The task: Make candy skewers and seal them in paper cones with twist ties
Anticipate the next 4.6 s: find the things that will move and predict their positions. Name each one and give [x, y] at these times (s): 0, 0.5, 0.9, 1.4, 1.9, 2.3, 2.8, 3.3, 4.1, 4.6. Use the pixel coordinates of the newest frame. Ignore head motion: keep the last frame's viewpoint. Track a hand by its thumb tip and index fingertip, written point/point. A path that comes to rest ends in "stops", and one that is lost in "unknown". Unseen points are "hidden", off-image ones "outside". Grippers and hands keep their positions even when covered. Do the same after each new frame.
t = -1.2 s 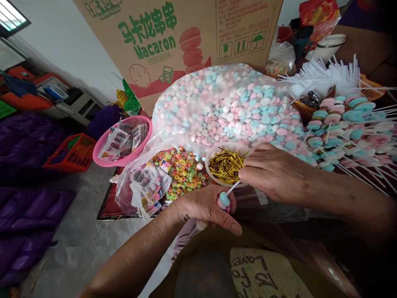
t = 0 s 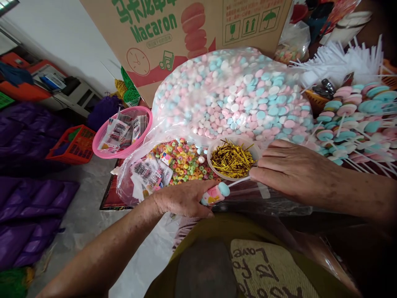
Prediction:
pastel candy skewer: [212, 195] [207, 189] [199, 213] [190, 212] [178, 228] [181, 208] [192, 199] [208, 184] [203, 186] [204, 188]
clear printed candy wrapper: [208, 198] [207, 189] [198, 214] [189, 214] [177, 231] [179, 208] [191, 202] [207, 187] [203, 188] [203, 190]
gold twist tie: hidden hidden hidden hidden hidden hidden hidden [227, 158] [213, 166] [209, 175]
left hand: [214, 218]/[225, 201] [213, 194]/[219, 166] [212, 198]/[210, 210] [202, 200]/[204, 206] [196, 213]/[189, 225] [184, 209]/[190, 201] [196, 184]/[197, 187] [217, 167]/[218, 167] [211, 167]/[212, 168] [211, 169]/[217, 176]
right hand: [259, 170]/[267, 182] [232, 177]/[238, 185] [219, 181]/[228, 189] [198, 189]/[208, 200] [195, 205]/[190, 205] [179, 201]/[196, 213] [221, 152]/[218, 154] [230, 158]/[228, 159] [222, 168]/[220, 173] [211, 174]/[201, 157]

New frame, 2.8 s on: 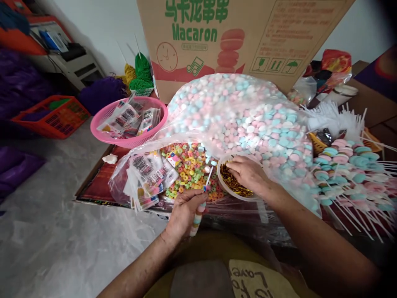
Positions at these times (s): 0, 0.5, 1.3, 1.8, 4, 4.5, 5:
pastel candy skewer: [200, 210] [229, 199] [224, 200] [220, 202] [218, 209] [312, 258] hidden
clear printed candy wrapper: [198, 214] [228, 202] [223, 202] [218, 204] [218, 212] [310, 256] hidden
gold twist tie: hidden [249, 176] [231, 181] [228, 189] [218, 191] hidden hidden
left hand: [209, 195]/[206, 198] [243, 184]/[240, 184] [236, 182]/[234, 183] [232, 184]/[235, 192] [221, 204]/[213, 193] [304, 256]/[312, 240] [199, 221]/[195, 228]
right hand: [233, 168]/[228, 169] [254, 178]/[250, 178] [241, 185]/[238, 190] [229, 189]/[220, 168] [220, 197]/[230, 206] [336, 283]/[332, 291] [226, 223]/[235, 232]

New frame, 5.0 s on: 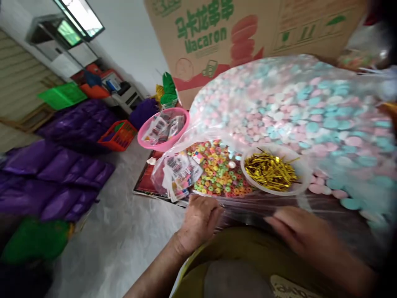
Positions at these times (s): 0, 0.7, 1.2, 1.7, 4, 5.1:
clear printed candy wrapper: hidden [181, 178] [237, 182] [267, 189] [261, 171] [275, 211]
pastel candy skewer: hidden hidden hidden hidden [346, 170] [287, 196]
left hand: [223, 210]/[220, 216] [181, 186]/[182, 184] [239, 182]/[236, 196] [267, 196]/[261, 198] [248, 180]/[252, 176] [287, 199]/[285, 181]
right hand: [250, 212]/[263, 223] [188, 165]/[190, 168] [250, 189]/[246, 174] [287, 188]/[290, 192] unknown

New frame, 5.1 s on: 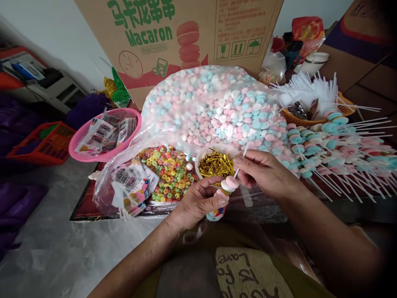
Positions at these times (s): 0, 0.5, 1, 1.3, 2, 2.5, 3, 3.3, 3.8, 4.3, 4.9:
clear printed candy wrapper: [216, 211] [211, 212] [212, 223] [207, 212] [209, 201] [206, 210] [206, 206] [205, 204] [200, 205] [201, 207] [197, 208]
pastel candy skewer: [223, 195] [221, 201] [220, 211] [218, 206] [216, 195] [212, 210] [208, 203] [208, 201] [202, 200] [203, 204] [199, 205]
left hand: [222, 198]/[224, 180] [227, 239]/[221, 221] [227, 261]/[214, 239] [224, 238]/[220, 219] [209, 201]/[209, 191] [228, 230]/[225, 199] [203, 217]/[214, 180] [219, 224]/[211, 220] [219, 214]/[214, 212] [210, 191]/[218, 190] [207, 187]/[206, 200]
right hand: [233, 159]/[243, 179] [245, 166]/[247, 184] [250, 187]/[242, 196] [259, 196]/[247, 206] [255, 167]/[252, 181] [245, 200]/[242, 211] [223, 172]/[238, 191] [213, 182]/[231, 196] [213, 196]/[218, 203] [217, 181]/[221, 190] [208, 187]/[217, 195]

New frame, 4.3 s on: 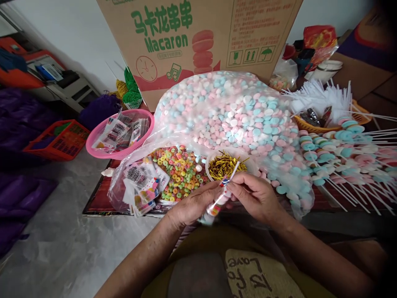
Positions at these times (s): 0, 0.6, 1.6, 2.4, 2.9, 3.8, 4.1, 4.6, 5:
clear printed candy wrapper: [215, 207] [211, 208] hidden [189, 204] [209, 188] [211, 190] [211, 207] [212, 201] [211, 215]
pastel candy skewer: [217, 204] [213, 205] hidden [190, 200] [210, 184] [211, 186] [212, 203] [213, 197] [213, 209]
gold twist tie: hidden hidden hidden hidden [227, 163] [218, 171] [219, 184] [216, 172] [218, 189]
left hand: [225, 191]/[231, 191] [221, 188]/[219, 201] [205, 214]/[206, 216] [195, 182]/[194, 185] [217, 171]/[216, 171] [214, 173]/[214, 173] [217, 185]/[221, 183] [215, 176]/[219, 181] [221, 186]/[225, 190]
right hand: [232, 182]/[236, 192] [222, 188]/[230, 197] [218, 215]/[221, 224] [232, 165]/[233, 170] [226, 164]/[229, 169] [220, 173]/[228, 144] [216, 188]/[215, 194] [217, 176]/[221, 186] [214, 191]/[212, 195]

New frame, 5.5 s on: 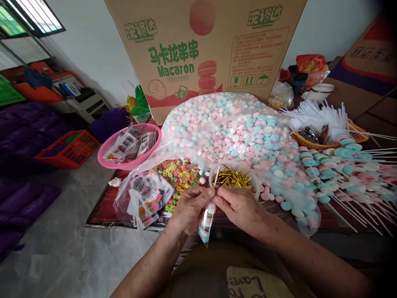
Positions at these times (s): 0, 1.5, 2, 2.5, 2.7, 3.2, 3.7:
clear printed candy wrapper: [207, 219] [206, 228] hidden hidden hidden hidden hidden
pastel candy skewer: [208, 214] [212, 228] hidden hidden hidden hidden hidden
gold twist tie: [215, 191] [220, 226] hidden hidden hidden hidden hidden
clear printed candy wrapper: hidden hidden hidden [151, 192] [157, 191] [241, 201] [247, 201]
left hand: [215, 188]/[213, 198] [216, 225]/[209, 234] [203, 212]/[203, 212] [152, 188]/[152, 186] [169, 179]/[169, 183] [233, 201]/[231, 207] [252, 205]/[243, 210]
right hand: [214, 197]/[220, 206] [224, 207]/[228, 217] unknown

